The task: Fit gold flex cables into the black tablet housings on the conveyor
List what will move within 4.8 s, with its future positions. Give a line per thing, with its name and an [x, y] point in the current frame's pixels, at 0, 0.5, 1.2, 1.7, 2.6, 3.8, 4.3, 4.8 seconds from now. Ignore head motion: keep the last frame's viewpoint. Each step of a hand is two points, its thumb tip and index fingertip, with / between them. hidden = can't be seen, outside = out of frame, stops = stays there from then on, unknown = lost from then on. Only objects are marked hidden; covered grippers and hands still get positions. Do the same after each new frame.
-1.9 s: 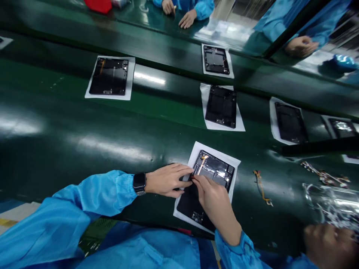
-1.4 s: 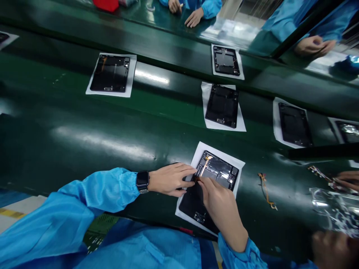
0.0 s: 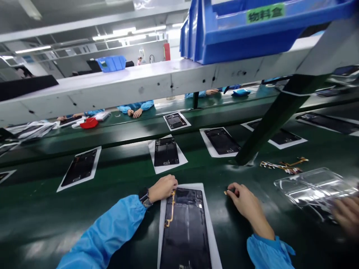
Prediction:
black tablet housing on white sheet: [185, 230] [136, 157] [94, 166] stops
black tablet housing on white sheet: [166, 152] [166, 152] [159, 152] [180, 231] [171, 250] [175, 243] stops
gold flex cable: [172, 208] hidden hidden [91, 163] stops
gold flex cable: [227, 193] [239, 216] [228, 210] [230, 209] [172, 213] [171, 204] stops
left hand: [175, 185]/[175, 186] [139, 141]/[137, 138] [163, 166]/[164, 164] outside [165, 227]/[171, 222] [167, 218]/[169, 219] [165, 215]/[167, 215] [166, 216]/[168, 216]
right hand: [230, 191]/[229, 192] [228, 190]/[230, 193] [226, 189]/[226, 188] [232, 192]/[233, 189] [174, 201]/[176, 202] [174, 194]/[177, 192] [174, 195]/[178, 193] [173, 198]/[177, 193]

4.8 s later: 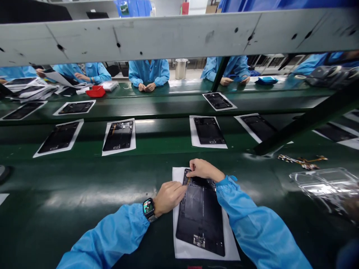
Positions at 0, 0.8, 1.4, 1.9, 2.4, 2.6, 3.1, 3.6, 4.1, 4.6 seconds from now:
left hand: [184, 190]/[185, 190] [187, 195]/[189, 194] [188, 197]/[190, 195] [187, 198]/[190, 197] [188, 199]/[190, 197] [191, 204]/[190, 196] [186, 207]/[188, 203] [181, 218]/[185, 207] stops
right hand: [188, 175]/[193, 172] [190, 173]/[193, 171] [190, 173]/[196, 173] [191, 173]/[196, 174] [190, 173]/[196, 174] [195, 172]/[197, 174] [205, 192]/[206, 195] [188, 198]/[187, 200] [186, 201]/[185, 199] [189, 202]/[187, 198]

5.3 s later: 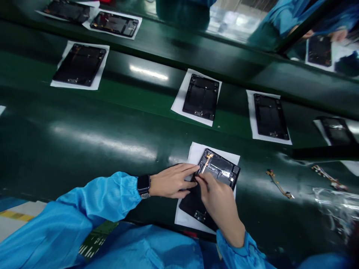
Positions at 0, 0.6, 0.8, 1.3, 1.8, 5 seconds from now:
black tablet housing on white sheet: [210, 189] [216, 190] [232, 202] [233, 204] [237, 101] [188, 80]
black tablet housing on white sheet: [201, 97] [201, 97] [201, 97] [201, 97] [201, 97] [226, 208]
gold flex cable: [205, 165] [213, 165] [232, 176] [224, 177] hidden [180, 67]
gold flex cable: [279, 185] [279, 185] [279, 185] [268, 170] [277, 185] [246, 256]
left hand: [189, 192]/[196, 183] [189, 194]/[198, 184] [197, 186]/[205, 177] [213, 148]/[212, 147] [238, 77]/[237, 70] [211, 162]/[207, 161]
right hand: [201, 178]/[200, 178] [203, 177]/[200, 177] [234, 170]/[227, 168] [270, 166]/[270, 169] [285, 165]/[276, 167] [272, 244]/[259, 230]

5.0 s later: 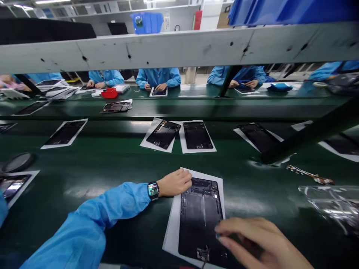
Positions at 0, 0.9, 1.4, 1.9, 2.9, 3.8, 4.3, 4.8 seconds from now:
black tablet housing on white sheet: [201, 220] [197, 220] [194, 216] [192, 215] [195, 208] [202, 202] [201, 206] [193, 207]
gold flex cable: [209, 253] [187, 188] [188, 189] [188, 191] [189, 192] [189, 192] [189, 189] [188, 193]
left hand: [188, 182]/[187, 183] [183, 201]/[185, 200] [188, 205]/[190, 201] [187, 205]/[190, 201] [187, 208]/[190, 206] [187, 210]/[189, 208] [188, 211]/[190, 201] [183, 219]/[188, 209]
right hand: [218, 229]/[212, 223] [189, 179]/[188, 181] [188, 181]/[191, 177] [189, 185]/[192, 178] [190, 182]/[192, 177] [189, 181]/[192, 177] [203, 180]/[197, 180] [204, 206]/[202, 205]

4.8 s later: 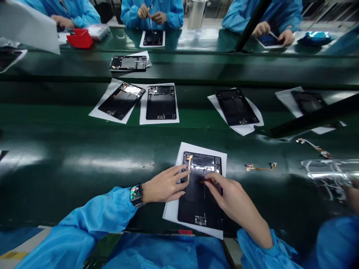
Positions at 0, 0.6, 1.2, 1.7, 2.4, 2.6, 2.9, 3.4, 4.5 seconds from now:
black tablet housing on white sheet: [200, 191] [185, 190] [179, 186] [179, 185] [176, 187] [178, 187] [182, 199] [207, 174] [156, 101]
black tablet housing on white sheet: [161, 102] [161, 102] [161, 102] [161, 102] [161, 102] [161, 102] [161, 102] [161, 102] [121, 103]
gold flex cable: [189, 168] [174, 169] [167, 168] [167, 167] [165, 169] [166, 168] [168, 178] [190, 156] [145, 93]
left hand: [183, 193]/[188, 183] [180, 188]/[187, 179] [180, 189]/[185, 175] [180, 190]/[186, 176] [181, 190]/[186, 176] [181, 191]/[186, 176] [187, 166]/[191, 156] [181, 133]/[180, 134] [122, 121]/[125, 120]
right hand: [208, 182]/[204, 181] [196, 185]/[193, 186] [189, 188]/[187, 185] [187, 188]/[184, 185] [185, 185]/[185, 187] [185, 186]/[184, 186] [224, 166]/[219, 165] [254, 164]/[252, 165] [247, 166]/[245, 167]

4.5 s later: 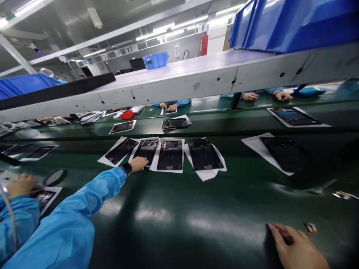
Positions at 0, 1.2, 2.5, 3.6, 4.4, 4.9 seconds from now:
black tablet housing on white sheet: [145, 152] [212, 268] [212, 263] [211, 256] [217, 250] [217, 250]
gold flex cable: [297, 230] hidden [206, 216] stops
left hand: [143, 166]/[146, 165] outside [200, 232]/[205, 228] [204, 240]/[207, 237] stops
right hand: [273, 227]/[275, 230] outside [209, 206]/[215, 200] stops

